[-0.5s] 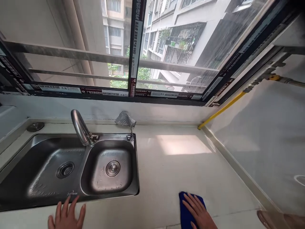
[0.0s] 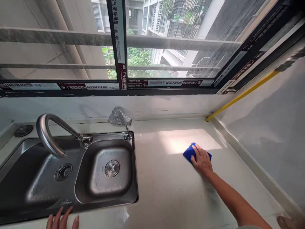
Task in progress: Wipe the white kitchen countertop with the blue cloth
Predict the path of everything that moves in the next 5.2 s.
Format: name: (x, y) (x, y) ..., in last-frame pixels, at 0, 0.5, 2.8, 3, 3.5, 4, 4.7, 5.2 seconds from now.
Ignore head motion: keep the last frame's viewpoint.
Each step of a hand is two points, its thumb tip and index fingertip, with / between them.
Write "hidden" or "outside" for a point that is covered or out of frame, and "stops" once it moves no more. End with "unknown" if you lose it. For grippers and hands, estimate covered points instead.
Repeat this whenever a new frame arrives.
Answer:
blue cloth: (196, 154) (167, 144) outside outside outside outside outside outside
right hand: (193, 156)/(193, 147) (162, 143)/(167, 135) outside outside outside outside outside outside

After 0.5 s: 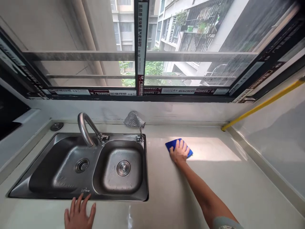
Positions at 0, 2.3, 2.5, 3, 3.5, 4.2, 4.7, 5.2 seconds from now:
blue cloth: (179, 149) outside outside outside outside outside outside outside
right hand: (173, 148)/(178, 140) outside outside outside outside outside outside outside

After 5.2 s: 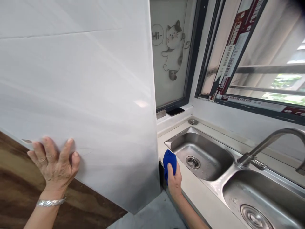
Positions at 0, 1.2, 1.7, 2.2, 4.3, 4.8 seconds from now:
blue cloth: (170, 164) (160, 193) (177, 194) outside (284, 209) outside
right hand: (169, 165)/(172, 158) (166, 183)/(160, 184) (188, 185)/(177, 184) outside outside/(291, 204) outside

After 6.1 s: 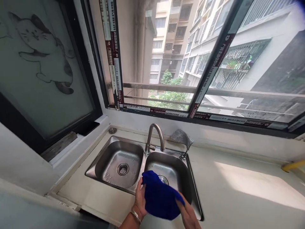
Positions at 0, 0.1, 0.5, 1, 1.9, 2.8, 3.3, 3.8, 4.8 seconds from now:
blue cloth: (161, 197) (168, 194) (178, 190) (166, 185) (161, 169) (166, 190) (170, 201) (168, 196) hidden
left hand: (142, 178)/(153, 180) (149, 182)/(156, 184) (156, 189)/(159, 191) (154, 177)/(156, 181) (147, 153)/(151, 153) (158, 181)/(155, 178) unknown
right hand: (174, 199)/(170, 191) (184, 190)/(179, 187) (189, 180)/(181, 179) (178, 183)/(173, 188) (178, 193)/(172, 185) (179, 184)/(169, 180) (176, 193)/(167, 191) (175, 189)/(168, 189) (164, 182)/(160, 180)

